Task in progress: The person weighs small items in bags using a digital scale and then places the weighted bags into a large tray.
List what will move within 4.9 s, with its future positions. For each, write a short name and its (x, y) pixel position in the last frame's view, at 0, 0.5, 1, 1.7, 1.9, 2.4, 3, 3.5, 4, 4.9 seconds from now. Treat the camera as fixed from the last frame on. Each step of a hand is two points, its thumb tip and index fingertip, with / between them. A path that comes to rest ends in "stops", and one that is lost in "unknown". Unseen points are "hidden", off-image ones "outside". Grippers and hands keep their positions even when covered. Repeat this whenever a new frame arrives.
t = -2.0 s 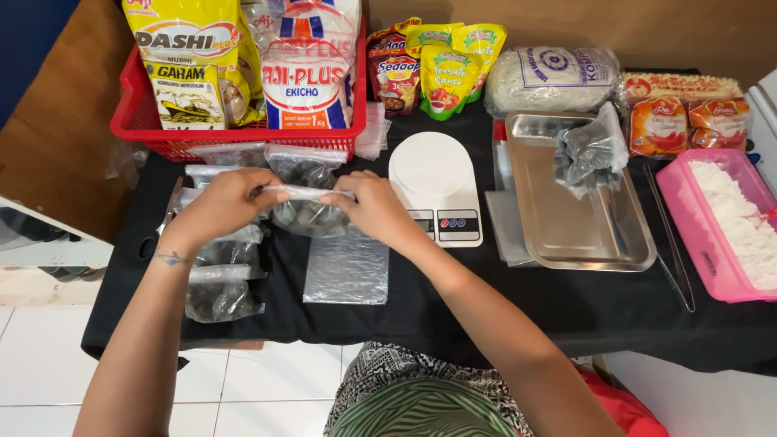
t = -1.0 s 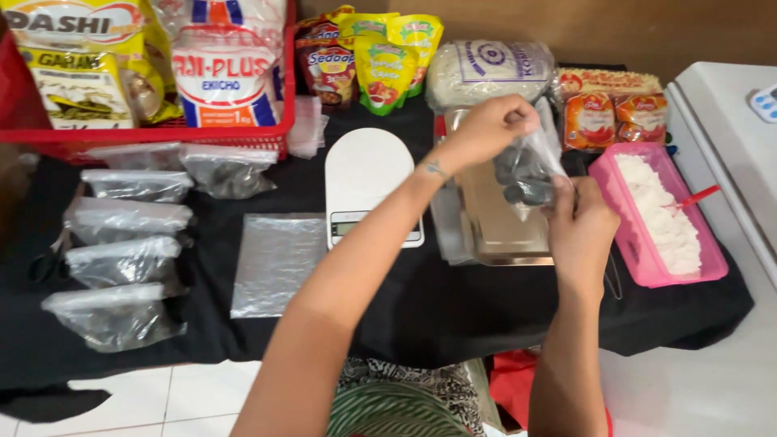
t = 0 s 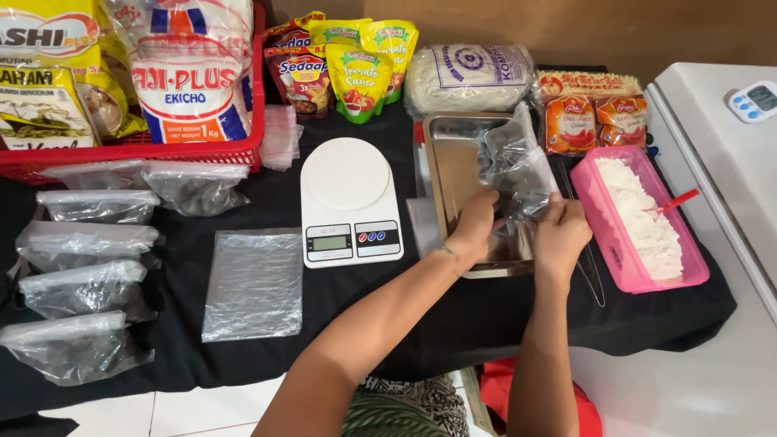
clear bag of dark balls: (526, 192) (524, 191) (528, 198) (524, 198) (522, 200) (525, 198) (526, 208) stops
left hand: (497, 185)/(487, 183) (503, 196)/(491, 185) (504, 195)/(497, 184) (504, 197)/(496, 184) (508, 198)/(501, 181) (513, 198)/(505, 180) (449, 150)/(444, 125) (334, 266)/(353, 249) (178, 331)/(187, 307) (161, 201)/(154, 169)
right hand: (560, 194)/(556, 205) (551, 201)/(554, 211) (556, 210)/(560, 216) (543, 174)/(554, 176) (533, 169)/(542, 177) (541, 171)/(545, 176) (592, 197)/(590, 192) (537, 239)/(534, 233) (458, 233)/(462, 222) (222, 203)/(218, 166)

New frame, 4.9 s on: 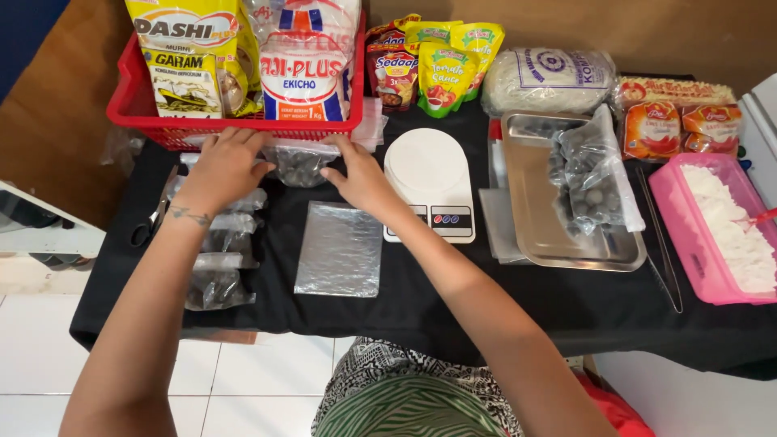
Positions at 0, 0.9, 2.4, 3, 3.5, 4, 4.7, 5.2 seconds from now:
clear bag of dark balls: (299, 163) (293, 172) (306, 176) (492, 116) (585, 127) (569, 140) (562, 139) (560, 136)
left hand: (270, 168)/(267, 140) (278, 166)/(276, 162) (307, 135)/(304, 154) (397, 68)/(407, 56) (408, 119)/(419, 102) (513, 152)/(514, 141) (553, 161)/(559, 167) (557, 165)/(551, 151)
right hand: (321, 173)/(322, 140) (298, 171)/(302, 156) (313, 161)/(314, 162) (511, 93)/(501, 103) (610, 110)/(607, 132) (595, 129)/(591, 139) (580, 133)/(593, 132) (579, 131)/(596, 123)

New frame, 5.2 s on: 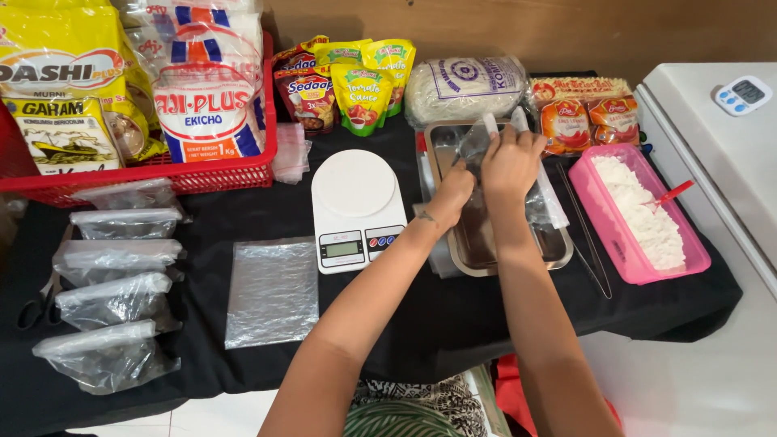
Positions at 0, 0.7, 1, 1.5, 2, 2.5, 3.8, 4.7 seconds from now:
clear bag of dark balls: (107, 357) (107, 357) (107, 357) (107, 357) (107, 357) (107, 357) (102, 380) (245, 260)
left hand: (477, 174)/(471, 160) (469, 189)/(473, 179) (467, 191)/(468, 183) (449, 149)/(463, 168) (322, 212)/(323, 173) (38, 388)/(44, 365) (65, 375)/(68, 380) (191, 237)/(208, 230)
right hand: (495, 137)/(508, 128) (654, 143)/(650, 132) (664, 152)/(660, 139) (641, 148)/(644, 128) (538, 148)/(542, 124) (295, 253)/(289, 230) (126, 358)/(134, 357) (276, 258)/(268, 222)

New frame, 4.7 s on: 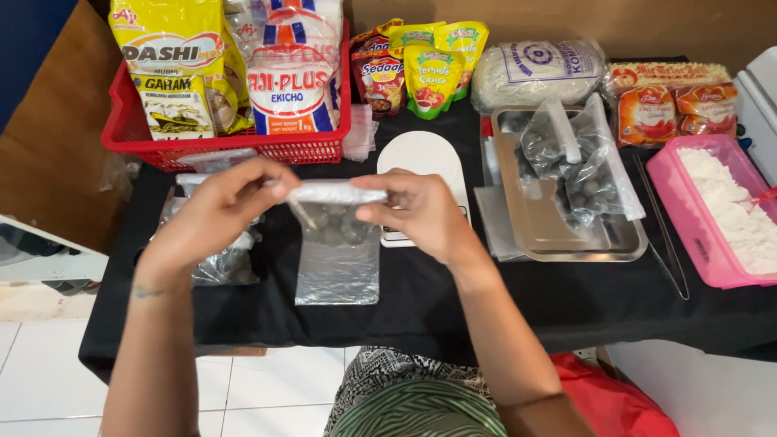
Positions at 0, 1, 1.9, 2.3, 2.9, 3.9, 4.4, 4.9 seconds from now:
clear bag of dark balls: (550, 138) (550, 138) (550, 138) (550, 138) (563, 130) (560, 131) (567, 138) (567, 138)
clear bag of dark balls: (334, 211) (516, 142) (524, 143) (521, 145) (526, 145) stops
left hand: (288, 189)/(300, 186) (507, 117)/(511, 108) (528, 112)/(530, 113) (526, 115)/(527, 119) (552, 90)/(544, 84) (546, 77)/(549, 78) (516, 59)/(527, 48) (330, 206)/(328, 186)
right hand: (357, 215)/(351, 183) (550, 147)/(554, 135) (540, 151)/(537, 152) (542, 156)/(534, 154) (563, 149)/(585, 145) (590, 154)/(583, 149) (647, 142)/(650, 142) (509, 253)/(519, 248)

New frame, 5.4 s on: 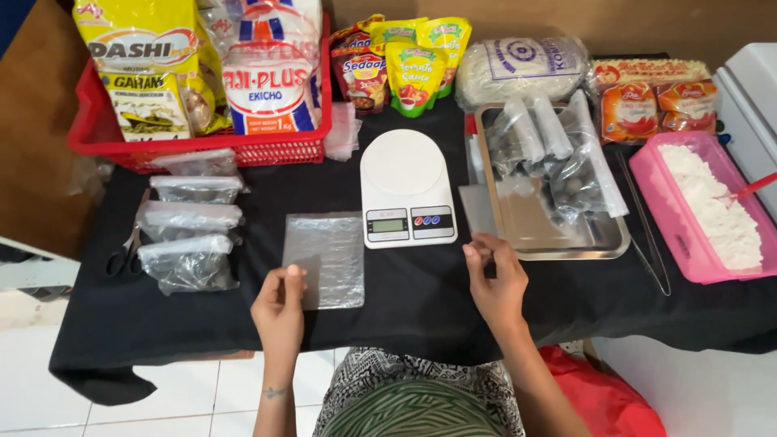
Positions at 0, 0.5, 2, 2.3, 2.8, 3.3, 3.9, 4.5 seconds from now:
clear bag of dark balls: (189, 263) (189, 263) (186, 272) (185, 274) (189, 272) (199, 269) (211, 262) (413, 196)
left hand: (293, 269)/(301, 275) (187, 284)/(180, 276) (135, 263)/(129, 258) (135, 265)/(126, 264) (142, 276)/(158, 271) (177, 281)/(173, 264) (181, 266)/(180, 261) (358, 184)/(355, 157)
right hand: (468, 246)/(477, 239) (449, 255)/(455, 243) (186, 262)/(202, 217) (187, 267)/(200, 250) (205, 246)/(205, 249) (211, 260)/(199, 240) (229, 246)/(233, 245) (454, 187)/(454, 189)

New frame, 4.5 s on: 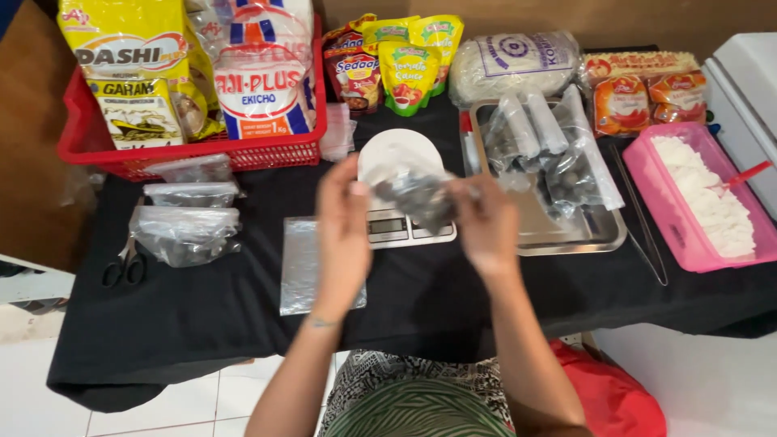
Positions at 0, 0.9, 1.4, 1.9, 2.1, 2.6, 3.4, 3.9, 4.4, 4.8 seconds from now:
clear bag of dark balls: (415, 197) (550, 176) (549, 176) (550, 176) (552, 175) (548, 185) stops
left hand: (360, 187)/(355, 159) (547, 219)/(533, 175) (546, 222)/(531, 173) (554, 205)/(526, 171) (547, 218)/(533, 172) (501, 205)/(507, 162) (288, 222)/(270, 195) (106, 237)/(95, 228) (139, 220)/(131, 216) (140, 239)/(152, 227)
right hand: (454, 186)/(454, 188) (573, 196)/(573, 201) (569, 194)/(568, 205) (566, 194)/(571, 191) (564, 192)/(575, 191) (601, 191)/(615, 184) (539, 185)/(543, 173) (293, 233)/(292, 203) (213, 248)/(211, 208) (215, 246)/(212, 210)

